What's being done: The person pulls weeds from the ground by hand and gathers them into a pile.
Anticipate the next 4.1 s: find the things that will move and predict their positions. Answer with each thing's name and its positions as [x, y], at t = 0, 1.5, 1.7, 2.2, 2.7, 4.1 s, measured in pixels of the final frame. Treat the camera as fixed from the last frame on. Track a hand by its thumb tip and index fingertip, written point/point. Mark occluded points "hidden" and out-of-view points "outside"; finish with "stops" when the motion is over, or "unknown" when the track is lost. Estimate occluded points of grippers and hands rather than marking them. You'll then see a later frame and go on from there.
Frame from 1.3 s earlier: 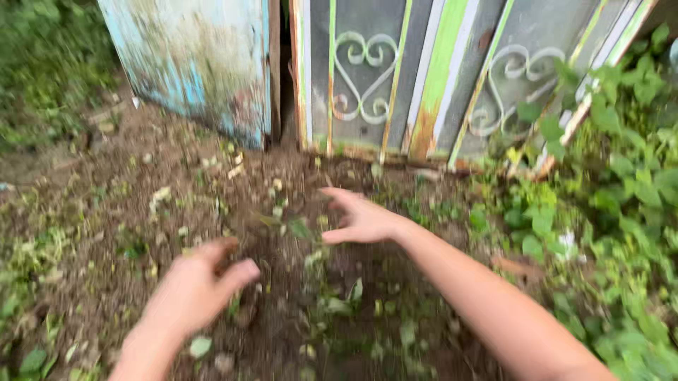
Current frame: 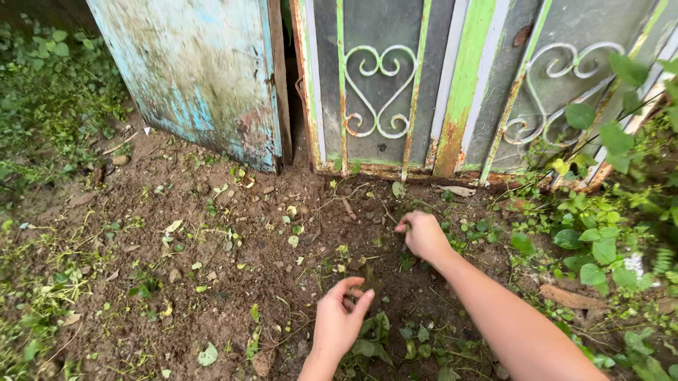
left hand: [370, 294]/[363, 283] [443, 275]/[426, 243] [397, 265]/[392, 246] [396, 331]/[389, 305] [240, 297]/[241, 275] outside
right hand: [408, 231]/[400, 229] [483, 243]/[473, 236] [414, 299]/[400, 278] [539, 322]/[555, 281] [443, 262]/[459, 221] [321, 231]/[379, 156]

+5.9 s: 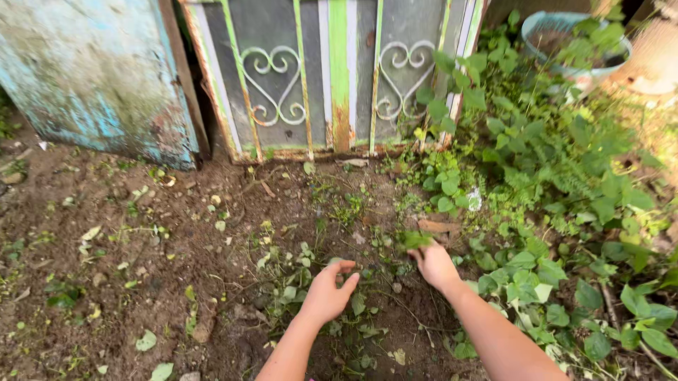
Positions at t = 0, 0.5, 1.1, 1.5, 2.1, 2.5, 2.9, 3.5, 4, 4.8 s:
bunch of broad-leaved weeds: [291, 279] [291, 279] [291, 279] [291, 279] [291, 279] [291, 279] [291, 279] [242, 265] [268, 277] [268, 277]
small green weed sprig: [415, 240] [366, 96] hidden hidden hidden hidden hidden hidden hidden hidden
left hand: [356, 279]/[350, 265] [361, 304]/[346, 270] [338, 276]/[333, 274] [335, 280]/[330, 281] [328, 284]/[329, 285] [295, 220]/[275, 193] [319, 288]/[278, 265] [231, 261]/[234, 284] [310, 331]/[268, 288] [304, 316]/[292, 329]
right hand: [415, 254]/[412, 242] [328, 165]/[332, 106] [400, 230]/[404, 229] [373, 220]/[379, 191] [354, 180]/[363, 160] [339, 213]/[342, 206] [315, 178]/[327, 169] [333, 277]/[338, 271] [286, 174]/[300, 189] [348, 325]/[355, 300]

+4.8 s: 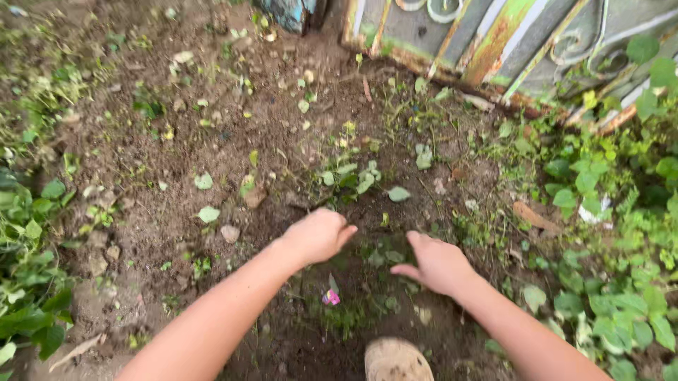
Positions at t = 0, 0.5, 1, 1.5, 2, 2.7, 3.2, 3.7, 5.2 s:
bunch of broad-leaved weeds: [347, 178] [347, 178] [347, 178] [347, 178] [198, 139] hidden hidden hidden hidden
clump of thin stringy weeds: hidden hidden [412, 222] [425, 108] [380, 147] hidden hidden hidden hidden
left hand: [356, 232]/[337, 237] [336, 251]/[331, 252] [296, 162]/[287, 153] [356, 204]/[320, 161] [195, 154]/[199, 155] outside [315, 302]/[300, 264] [353, 296]/[360, 292] [141, 152]/[123, 123]
right hand: [394, 263]/[411, 243] [411, 252]/[407, 244] [409, 204]/[407, 205] [421, 99]/[418, 106] [375, 143]/[380, 151] outside [365, 221]/[379, 192] [386, 282]/[395, 261] [367, 204]/[325, 153]

